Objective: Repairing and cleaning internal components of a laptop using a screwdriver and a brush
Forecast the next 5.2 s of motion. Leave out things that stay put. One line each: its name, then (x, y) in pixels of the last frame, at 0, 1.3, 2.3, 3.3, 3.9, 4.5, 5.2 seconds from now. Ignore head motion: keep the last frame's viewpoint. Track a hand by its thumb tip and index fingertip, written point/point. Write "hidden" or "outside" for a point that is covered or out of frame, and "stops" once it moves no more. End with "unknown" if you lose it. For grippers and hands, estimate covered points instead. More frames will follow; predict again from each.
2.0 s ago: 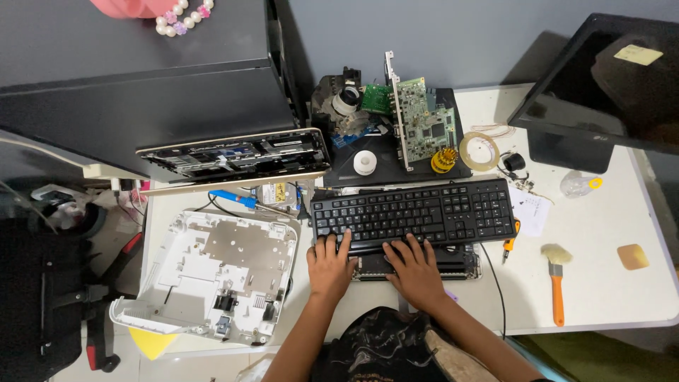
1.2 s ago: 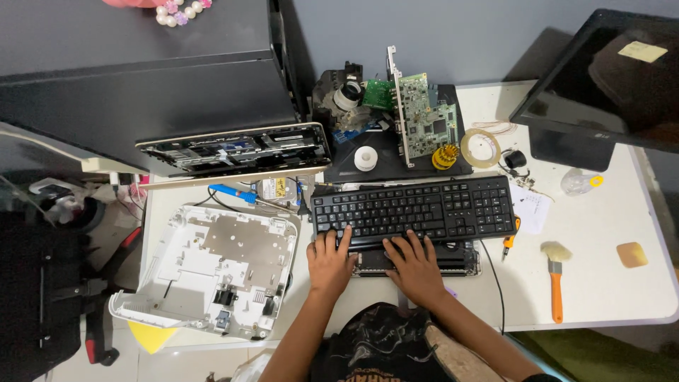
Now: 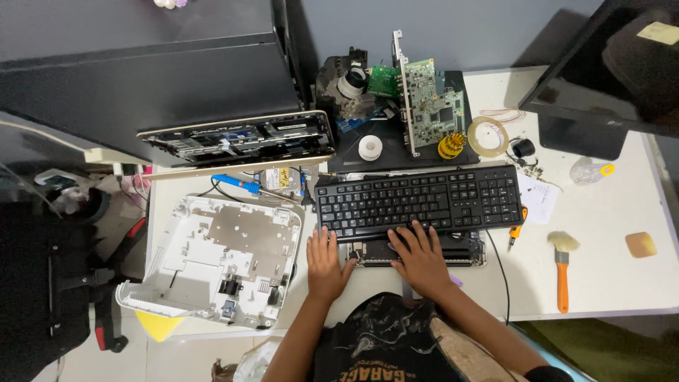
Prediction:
left hand: (359, 258)/(334, 232) (355, 258)/(333, 229) (355, 253)/(342, 221) (355, 254)/(342, 220) (364, 256)/(347, 228) (386, 277)/(368, 247) (362, 245)/(342, 217)
right hand: (393, 261)/(389, 232) (400, 268)/(389, 237) (400, 269)/(389, 236) (402, 268)/(389, 234) (410, 268)/(398, 244) stops

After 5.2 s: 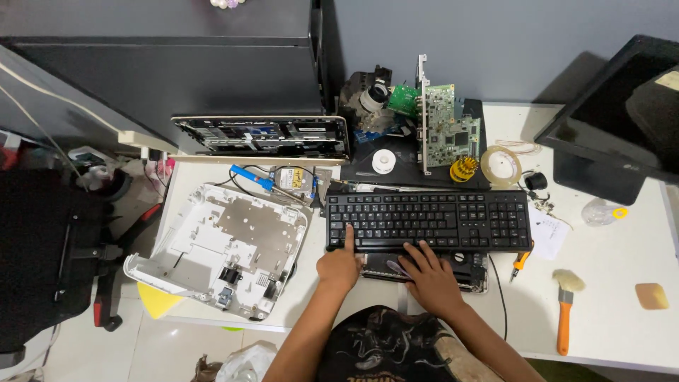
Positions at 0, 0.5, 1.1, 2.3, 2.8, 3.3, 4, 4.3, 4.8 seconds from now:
left hand: (364, 255)/(348, 225) (373, 251)/(357, 223) (389, 251)/(374, 221) (414, 256)/(403, 223) (414, 254)/(413, 224) (393, 266)/(388, 234) (372, 261)/(360, 233) (380, 253)/(366, 230) (367, 276)/(359, 244)
right hand: (408, 282)/(400, 257) (407, 283)/(400, 257) (408, 284)/(400, 257) (408, 284)/(406, 261) (408, 283)/(407, 263) (410, 285)/(401, 259) (410, 285)/(401, 258) (410, 283)/(402, 259) (415, 279)/(412, 270)

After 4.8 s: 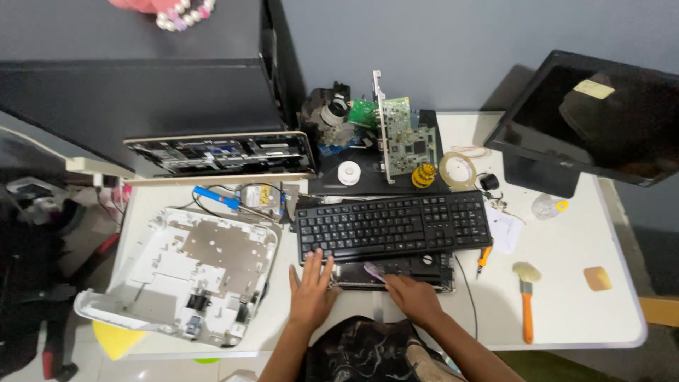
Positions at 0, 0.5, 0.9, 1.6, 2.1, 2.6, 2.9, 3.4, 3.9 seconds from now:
black computer keyboard: (394, 227) (394, 227) (394, 227) (394, 227) (394, 227) (394, 227) (394, 227) (388, 227) (376, 228)
purple toothbrush: (384, 279) (325, 231) (457, 216) (339, 229) (459, 221) (408, 241) (445, 251) (415, 279) (415, 279)
orange and black screwdriver: (484, 257) (484, 257) (484, 257) (484, 257) (484, 257) (484, 257) (484, 257) (484, 257) (508, 251)
left hand: (341, 289)/(331, 256) (345, 298)/(331, 259) (342, 292)/(330, 260) (343, 292)/(332, 261) (342, 291)/(331, 260) (341, 293)/(330, 261) (340, 292)/(328, 261) (321, 273)/(311, 247) (310, 273)/(298, 250)
right hand: (387, 287)/(384, 277) (333, 245)/(323, 227) (458, 232)/(452, 213) (354, 241)/(335, 223) (461, 239)/(457, 223) (425, 263)/(405, 234) (451, 258)/(443, 264) (478, 273)/(466, 265) (485, 265)/(480, 257)

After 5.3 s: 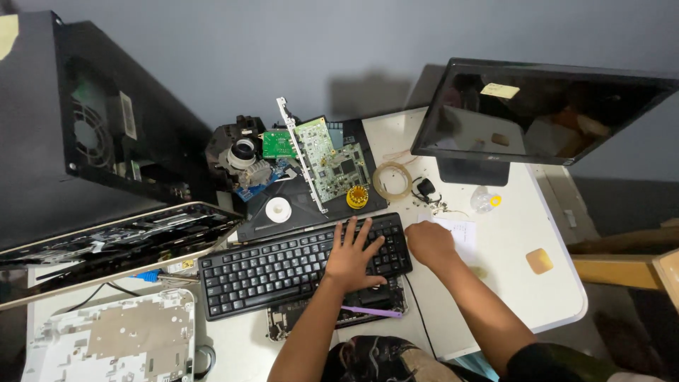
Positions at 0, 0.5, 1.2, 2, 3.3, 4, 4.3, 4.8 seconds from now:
purple toothbrush: (367, 311) (367, 311) (367, 311) (367, 311) (367, 311) (405, 259) (394, 241) (399, 228)
left hand: (385, 283)/(381, 238) (386, 280)/(382, 236) (391, 275)/(382, 229) (399, 255)/(395, 218) (368, 249)/(370, 239) (350, 242)/(345, 233) (373, 220)/(372, 207) (374, 204)/(370, 194)
right hand: (416, 236)/(414, 240) (410, 238)/(404, 238) (406, 239)/(402, 231) (403, 231)/(401, 214) (417, 282)/(415, 262) (418, 279)/(410, 263) (405, 266)/(399, 241) (412, 254)/(403, 233)

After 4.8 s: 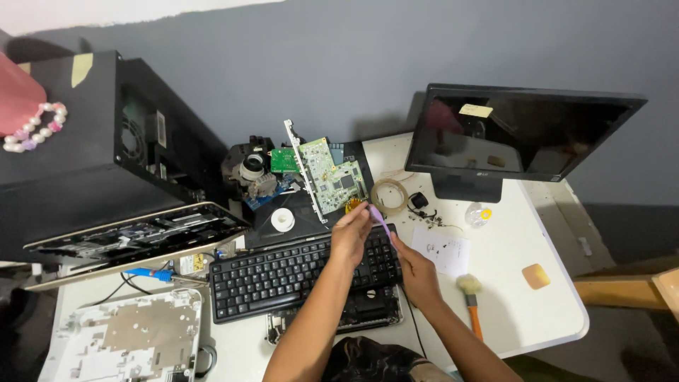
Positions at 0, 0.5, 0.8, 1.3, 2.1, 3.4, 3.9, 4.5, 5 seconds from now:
purple toothbrush: (387, 230) (379, 224) (378, 224) (371, 235) (368, 242) (374, 253) (371, 239) (354, 244) (357, 248)
left hand: (368, 211)/(365, 204) (362, 212)/(357, 204) (363, 218)/(359, 209) (352, 223)/(351, 213) (348, 234)/(348, 224) (332, 254)/(334, 243) (334, 250)/(336, 236) stops
right hand: (400, 256)/(392, 236) (391, 253)/(382, 230) (391, 254)/(381, 230) (391, 264)/(379, 241) (383, 272)/(372, 245) (367, 268)/(369, 250) (375, 265)/(370, 250) (367, 263)/(359, 248) (367, 266)/(362, 251)

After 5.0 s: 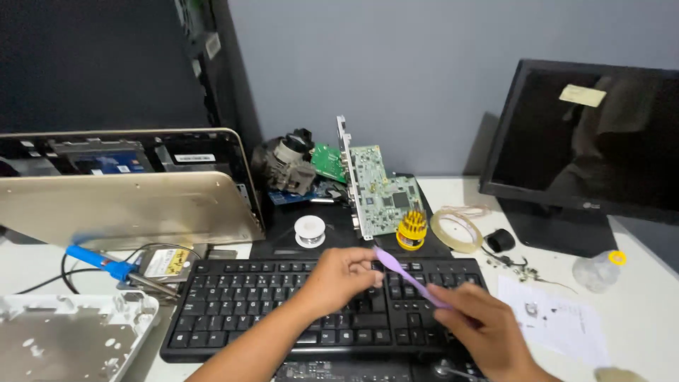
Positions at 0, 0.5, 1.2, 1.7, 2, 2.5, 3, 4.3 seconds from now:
purple toothbrush: (415, 282) (403, 275) (408, 276) (507, 281) (513, 281) (512, 274) (507, 273) (504, 279)
left hand: (381, 272)/(389, 258) (376, 286)/(389, 272) (375, 282)/(383, 262) (376, 280)/(387, 267) (377, 279)/(387, 266) (373, 273)/(382, 259) stops
right hand: (436, 308)/(428, 279) (441, 303)/(424, 280) (455, 293)/(432, 277) (558, 289)/(514, 280) (560, 282)/(522, 282) (549, 278)/(518, 277) (547, 277)/(515, 278) (550, 284)/(517, 280)

